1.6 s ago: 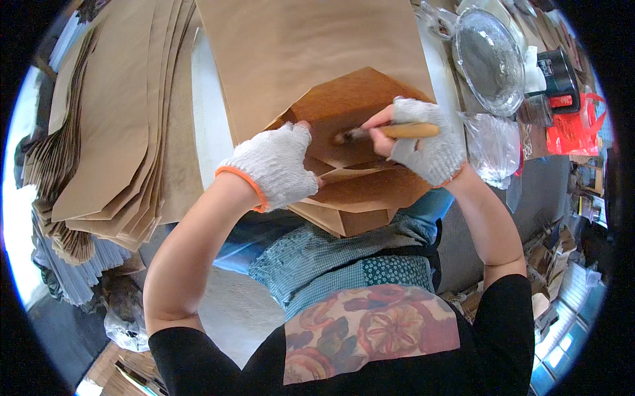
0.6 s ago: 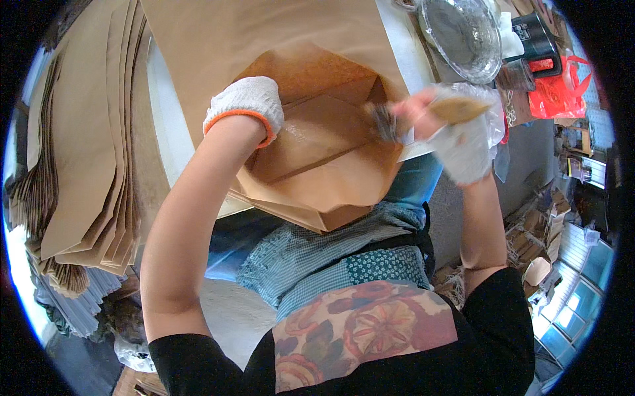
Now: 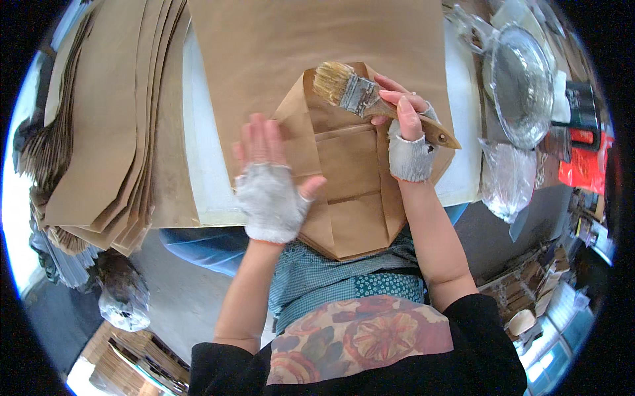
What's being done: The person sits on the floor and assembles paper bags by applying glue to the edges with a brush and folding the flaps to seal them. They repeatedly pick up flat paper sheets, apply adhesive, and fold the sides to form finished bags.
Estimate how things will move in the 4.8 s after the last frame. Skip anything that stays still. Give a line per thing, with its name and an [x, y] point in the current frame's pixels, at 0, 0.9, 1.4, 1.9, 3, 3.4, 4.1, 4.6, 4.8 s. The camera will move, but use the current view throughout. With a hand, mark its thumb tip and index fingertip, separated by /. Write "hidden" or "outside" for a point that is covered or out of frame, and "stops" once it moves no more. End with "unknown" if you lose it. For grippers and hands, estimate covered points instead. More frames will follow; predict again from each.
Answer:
wooden-handled glue brush: [385, 106] [388, 201] [436, 194] [418, 220] [341, 114] [523, 158] [519, 168] stops
brown paper bag: [322, 84] [334, 67] [337, 73] [342, 76] [335, 53] [337, 45] [325, 67] [330, 76] [333, 88]
left hand: [318, 164]/[264, 116] [294, 127]/[291, 81] [294, 113]/[292, 83] [297, 114]/[294, 85] [300, 162]/[291, 129] [293, 162]/[290, 127] [282, 161]/[285, 137] [301, 213]/[331, 197] [301, 227]/[317, 210]
right hand: [399, 92]/[379, 88] [390, 212]/[376, 200] [416, 212]/[417, 208] [418, 248]/[413, 234] [330, 119]/[332, 115] [513, 157]/[523, 136] [421, 130]/[416, 116] [429, 200]/[409, 176] [413, 209]/[414, 204]

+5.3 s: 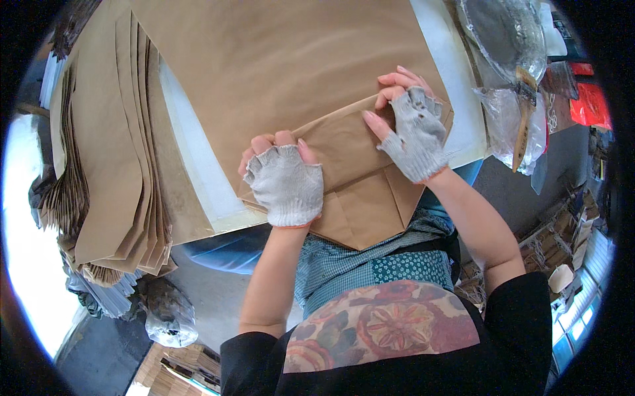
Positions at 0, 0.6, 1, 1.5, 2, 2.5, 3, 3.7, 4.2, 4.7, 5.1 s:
brown paper bag: [298, 69] [290, 59] [284, 23] [45, 138] [101, 141] stops
brown paper bag: hidden hidden hidden [297, 19] [294, 25] [299, 50] [286, 40] [294, 39] [305, 66] [313, 71] [301, 45]
left hand: [298, 147]/[292, 143] [313, 173]/[298, 134] [317, 176]/[325, 138] [68, 219]/[75, 208] [197, 166]/[187, 159] [352, 197]/[332, 140] [306, 148]/[274, 122] [273, 108]/[277, 100] [289, 207]/[290, 163] [325, 196]/[329, 179] [311, 187]/[297, 160]
right hand: [375, 119]/[386, 109] [328, 169]/[311, 131] [448, 74]/[438, 66] [438, 81]/[443, 65] [397, 92]/[392, 59] [380, 183]/[345, 137] [402, 123]/[422, 123] [378, 191]/[373, 179] [431, 132]/[416, 112] [402, 132]/[414, 120] [468, 171]/[455, 154]

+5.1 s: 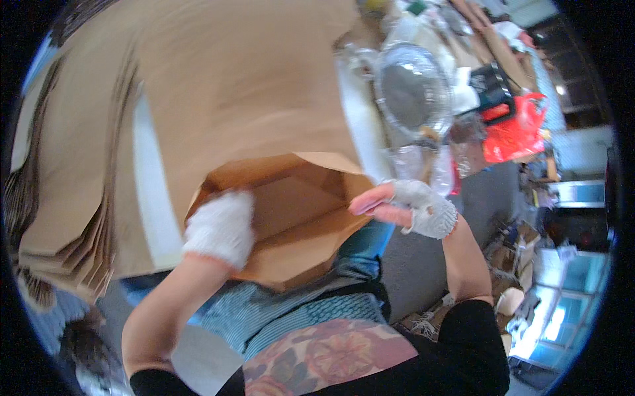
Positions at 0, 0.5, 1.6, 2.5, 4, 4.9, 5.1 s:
wooden-handled glue brush: [428, 160] [451, 119] [332, 201] [374, 164] [362, 115] [292, 149] [315, 183]
brown paper bag: [253, 114] [247, 91] [250, 121] [252, 126] [252, 126] [251, 124] [248, 130]
left hand: [247, 232]/[237, 209] [232, 243]/[234, 226] [223, 206]/[218, 193] [229, 243]/[230, 214] [251, 169]/[249, 168] [252, 196]/[215, 162] [227, 209]/[210, 173]
right hand: [378, 210]/[367, 198] [441, 122]/[444, 117] [332, 186]/[316, 182] [364, 165]/[352, 156] [376, 119]/[363, 107] [320, 139]/[297, 137] [328, 164]/[309, 167]

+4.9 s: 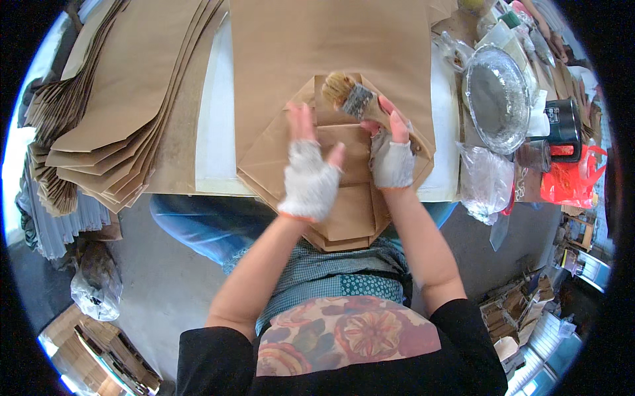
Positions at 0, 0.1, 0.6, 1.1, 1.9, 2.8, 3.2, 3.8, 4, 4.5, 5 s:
wooden-handled glue brush: [375, 112] [395, 149] [376, 233] [389, 237] [353, 125] [494, 176] stops
brown paper bag: [332, 79] [328, 84] [336, 87] [337, 91] [336, 68] [329, 63] [324, 76] [332, 85] [323, 79] [315, 82] [322, 66]
left hand: [322, 146]/[294, 102] [290, 154]/[285, 112] [298, 114]/[298, 77] [296, 114]/[298, 90] [294, 162]/[293, 136] [289, 141]/[285, 109] [283, 169]/[294, 146] [288, 211]/[316, 196] [309, 182]/[309, 170] [347, 164]/[354, 134] [285, 181]/[278, 140]
right hand: [403, 111]/[379, 103] [408, 136]/[387, 135] [370, 239]/[357, 234] [380, 246]/[383, 242] [342, 109]/[347, 122] [414, 143]/[418, 122] [409, 159]/[400, 136] [399, 219]/[396, 212] [389, 162]/[394, 159] [370, 147]/[383, 141] [368, 171]/[373, 138]

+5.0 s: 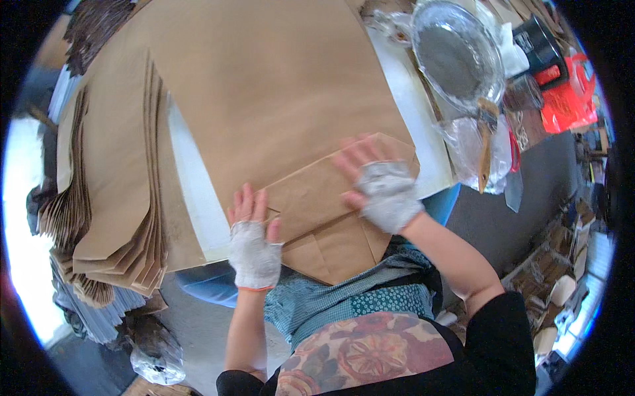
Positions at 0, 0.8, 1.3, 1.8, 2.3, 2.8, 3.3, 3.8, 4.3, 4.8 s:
brown paper bag: [278, 99] [67, 119] [115, 154] stops
brown paper bag: hidden [283, 78] [283, 78] [281, 99] [283, 94] [274, 89] [277, 112] [288, 123] [289, 119] [280, 71]
left hand: [277, 226]/[256, 192] [76, 197]/[77, 196] [110, 245]/[88, 256] [308, 232]/[302, 189] [270, 215]/[260, 187] [261, 163]/[262, 163] [300, 189]/[305, 175] [279, 231]/[291, 190] [304, 219]/[300, 205] [272, 229]/[272, 214]
right hand: [352, 190]/[345, 156] [404, 143]/[410, 130] [408, 135]/[403, 100] [382, 197]/[352, 164] [393, 170]/[386, 142] [349, 150]/[347, 141] [357, 193]/[355, 187] [390, 201]/[388, 191] [368, 201]/[379, 186] [493, 143]/[484, 128]

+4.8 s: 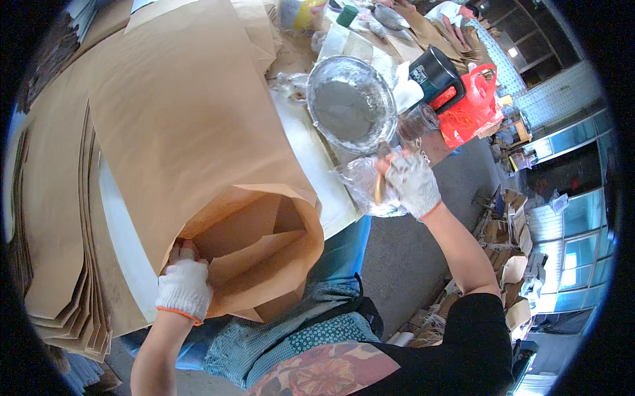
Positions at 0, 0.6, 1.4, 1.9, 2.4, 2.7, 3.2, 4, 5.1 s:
wooden-handled glue brush: [381, 173] [377, 126] [244, 234] [319, 207] [267, 216] [292, 215] [298, 222] [241, 186] [275, 277]
brown paper bag: [193, 139] [199, 138] [199, 177] [207, 181] [198, 182] [203, 179] [209, 179] [197, 190] [206, 179]
left hand: [202, 286]/[199, 273] [209, 295]/[214, 281] [207, 276]/[189, 245] [197, 243]/[191, 228] [210, 276]/[198, 252] [217, 228]/[212, 226] [206, 225]/[201, 224] [225, 250]/[174, 223] [187, 208]/[173, 177]
right hand: [390, 173]/[378, 163] [375, 113]/[373, 129] [223, 244]/[222, 235] [303, 211]/[308, 208] [261, 221]/[255, 214] [274, 215]/[272, 212] [292, 227]/[295, 223] [248, 175]/[234, 171] [277, 286]/[257, 284]

